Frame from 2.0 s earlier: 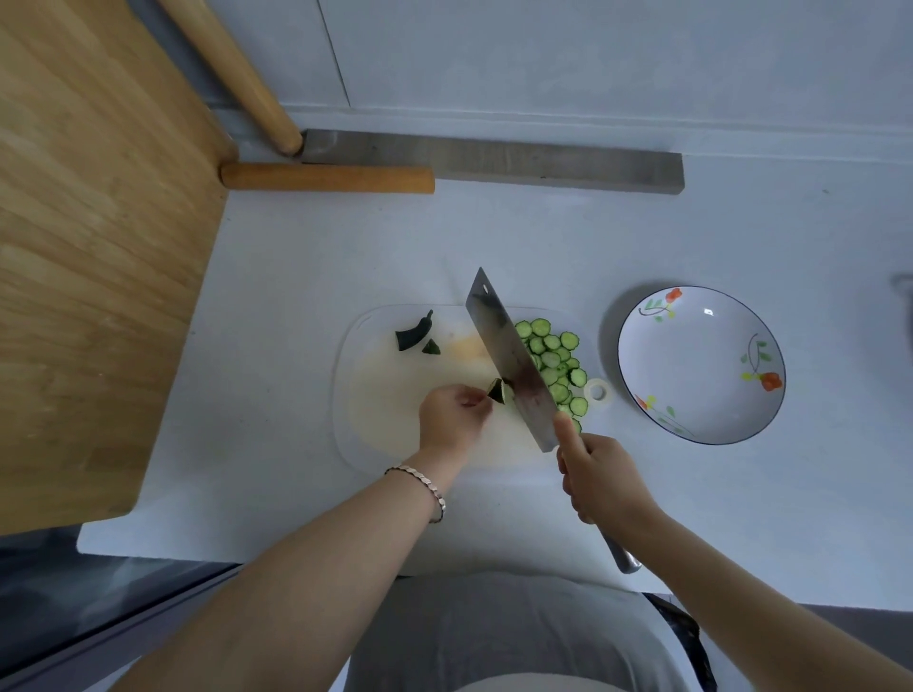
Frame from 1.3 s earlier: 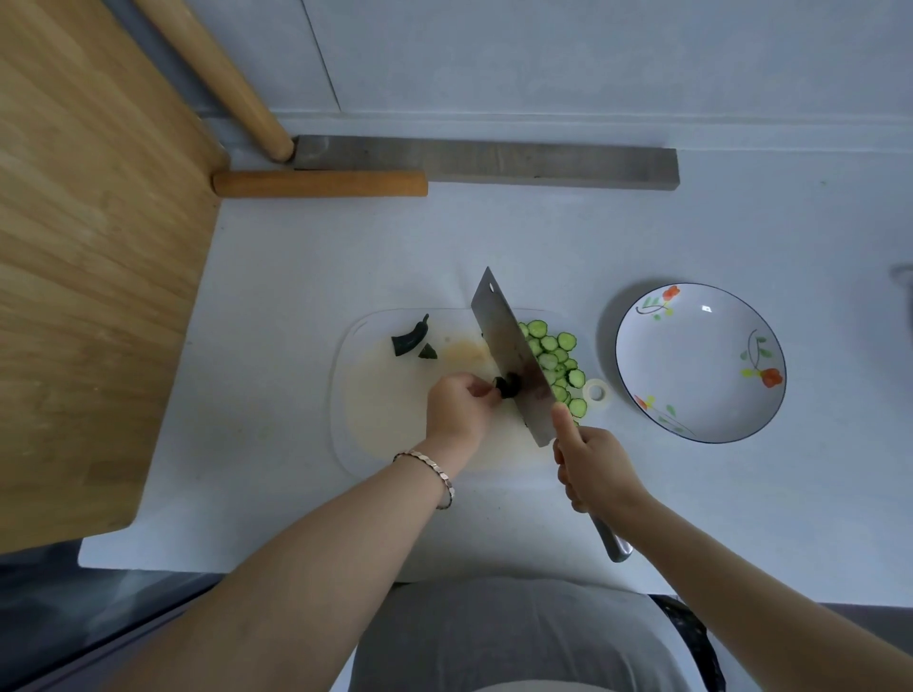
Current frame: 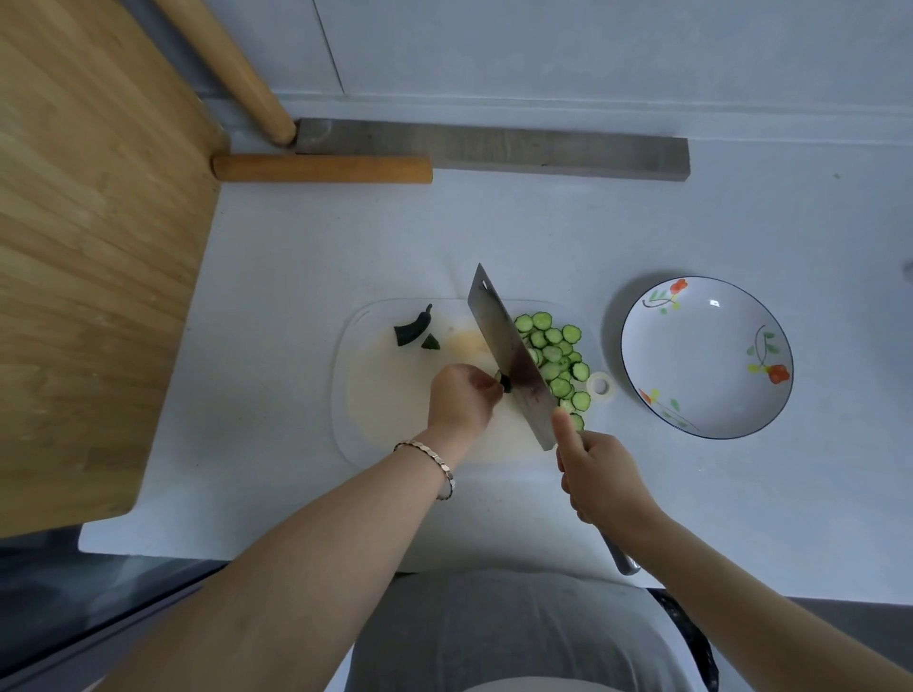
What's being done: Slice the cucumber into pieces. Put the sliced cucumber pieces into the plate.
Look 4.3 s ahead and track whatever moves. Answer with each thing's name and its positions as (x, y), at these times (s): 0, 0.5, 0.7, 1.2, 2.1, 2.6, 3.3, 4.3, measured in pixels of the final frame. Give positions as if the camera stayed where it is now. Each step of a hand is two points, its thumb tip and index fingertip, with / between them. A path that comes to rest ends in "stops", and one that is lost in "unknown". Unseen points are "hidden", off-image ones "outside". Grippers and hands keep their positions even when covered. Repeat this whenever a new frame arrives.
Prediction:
steel cleaver: (519, 370) (509, 359) (523, 359) (518, 357) (508, 360) (571, 330) (780, 394) (679, 374)
left hand: (494, 388)/(494, 402) (494, 379)/(496, 390) (496, 374)/(497, 382) (492, 380)/(492, 386) (490, 378)/(501, 390) (505, 355)/(503, 356) (772, 397)/(774, 324) (524, 334)/(506, 291)
right hand: (549, 408)/(567, 463) (535, 393)/(553, 449) (553, 393)/(570, 452) (549, 390)/(567, 445) (530, 397)/(542, 452) (608, 376)/(624, 433) (787, 425)/(836, 439) (710, 425)/(691, 469)

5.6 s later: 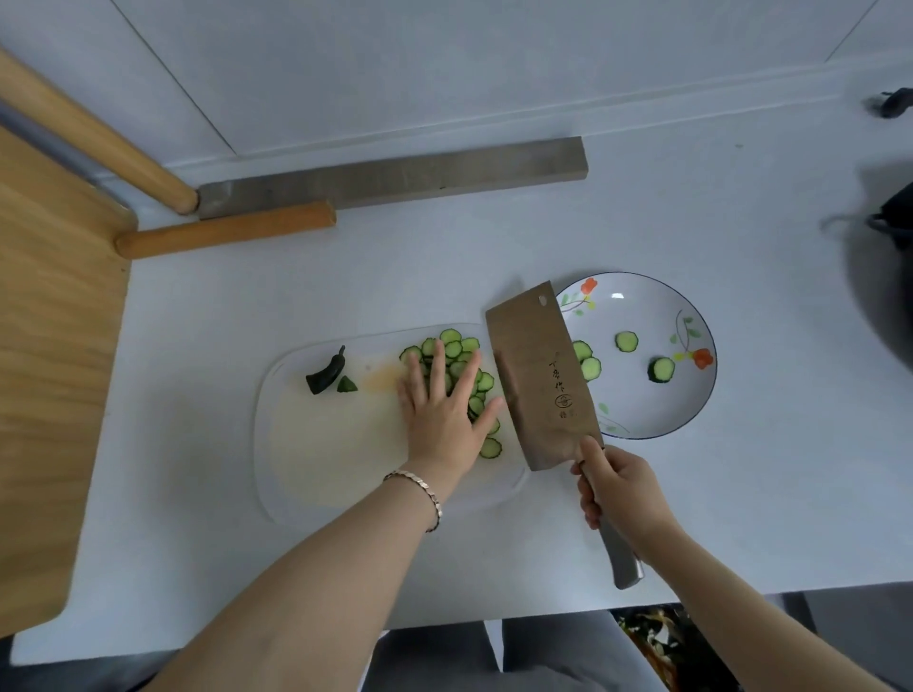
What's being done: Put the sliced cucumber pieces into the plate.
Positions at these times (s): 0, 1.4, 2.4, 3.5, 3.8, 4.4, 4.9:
steel cleaver: (548, 388) (538, 399) (662, 361) (653, 343) (574, 389) (545, 431) (504, 438)
pile of cucumber slices: (459, 374) (462, 371) (618, 310) (627, 376) stops
left hand: (500, 396)/(475, 349) (481, 382)/(465, 368) (639, 327)/(623, 309) (548, 351)/(547, 351) (442, 341)/(441, 318) (488, 457)/(451, 373) (490, 420)/(444, 372)
right hand: (583, 441)/(574, 481) (572, 450)/(575, 487) (680, 423)/(672, 464) (690, 406)/(682, 449) (610, 446)/(609, 483) (579, 486)/(583, 525) (530, 493)/(538, 536)

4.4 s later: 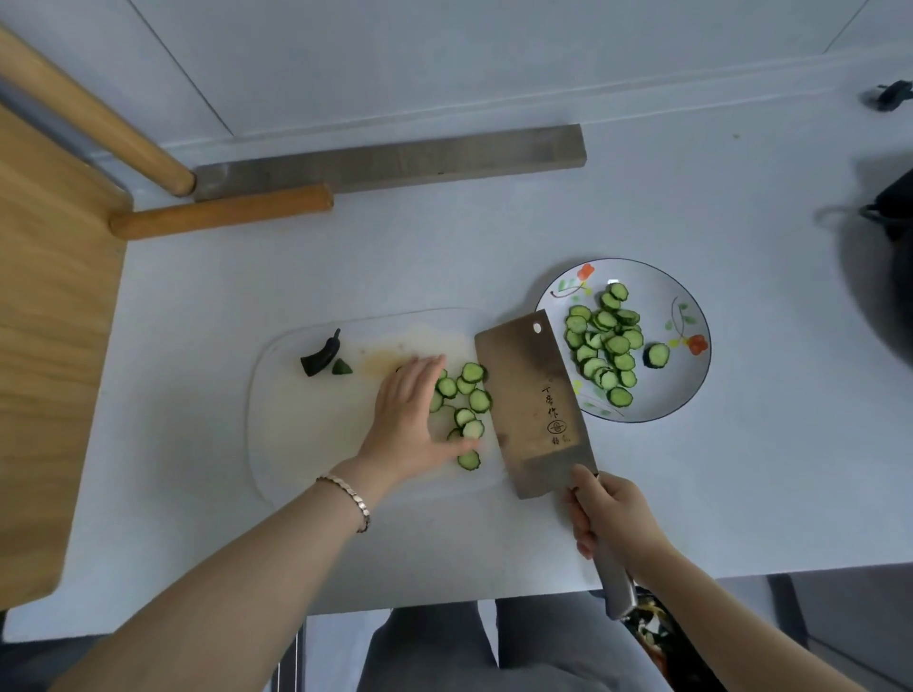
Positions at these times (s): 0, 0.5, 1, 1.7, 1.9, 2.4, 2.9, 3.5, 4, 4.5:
steel cleaver: (538, 415) (497, 422) (531, 398) (702, 329) (709, 325) (699, 317) (639, 344) (512, 416) (669, 279) (506, 370)
left hand: (481, 440)/(446, 357) (484, 404)/(439, 357) (529, 373)/(495, 324) (646, 341)/(635, 314) (691, 328)/(685, 296) (623, 281)/(626, 265) (458, 350)/(459, 337) (436, 402)/(423, 392) (568, 357)/(562, 329) (322, 372)/(298, 328)
right hand: (570, 470)/(574, 507) (523, 477)/(530, 517) (545, 454)/(544, 491) (739, 392)/(735, 433) (739, 386)/(734, 427) (745, 378)/(739, 422) (682, 410)/(688, 447) (556, 466)/(565, 501) (696, 352)/(688, 387) (531, 428)/(532, 456)

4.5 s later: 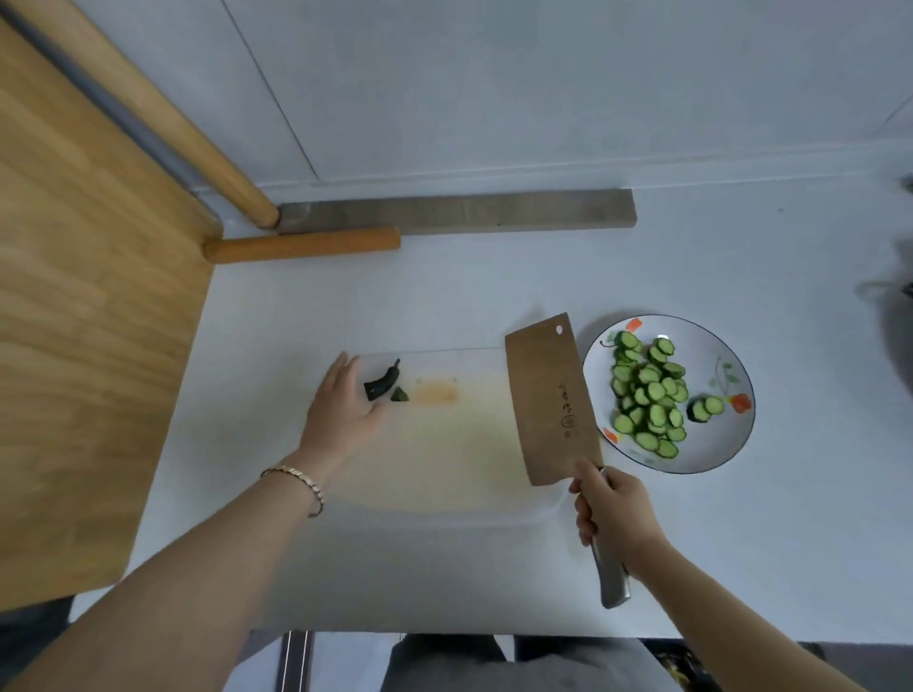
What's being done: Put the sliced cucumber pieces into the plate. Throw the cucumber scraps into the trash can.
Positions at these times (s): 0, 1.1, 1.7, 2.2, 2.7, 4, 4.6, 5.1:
steel cleaver: (555, 411) (556, 440) (410, 460) (541, 411) (524, 439) outside outside outside
cucumber end scraps: (384, 384) (362, 416) (321, 457) (336, 452) (379, 453) outside hidden hidden
left hand: (382, 398)/(364, 356) (363, 421)/(364, 410) (321, 468)/(325, 457) (337, 460)/(339, 451) (375, 461)/(381, 451) outside outside outside
right hand: (576, 469)/(577, 496) (576, 492)/(587, 531) (454, 502)/(477, 538) (567, 471)/(565, 499) (548, 491)/(549, 522) outside outside outside

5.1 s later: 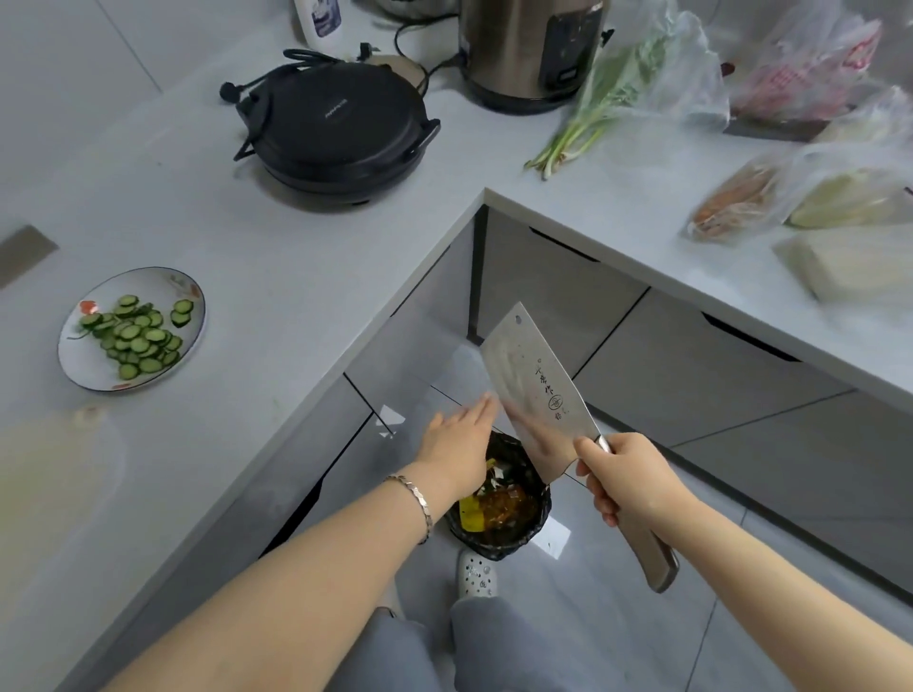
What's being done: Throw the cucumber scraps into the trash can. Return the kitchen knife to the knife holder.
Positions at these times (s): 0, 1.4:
steel cleaver: (544, 401) outside
left hand: (469, 446)/(488, 408) outside
right hand: (580, 448)/(584, 479) outside

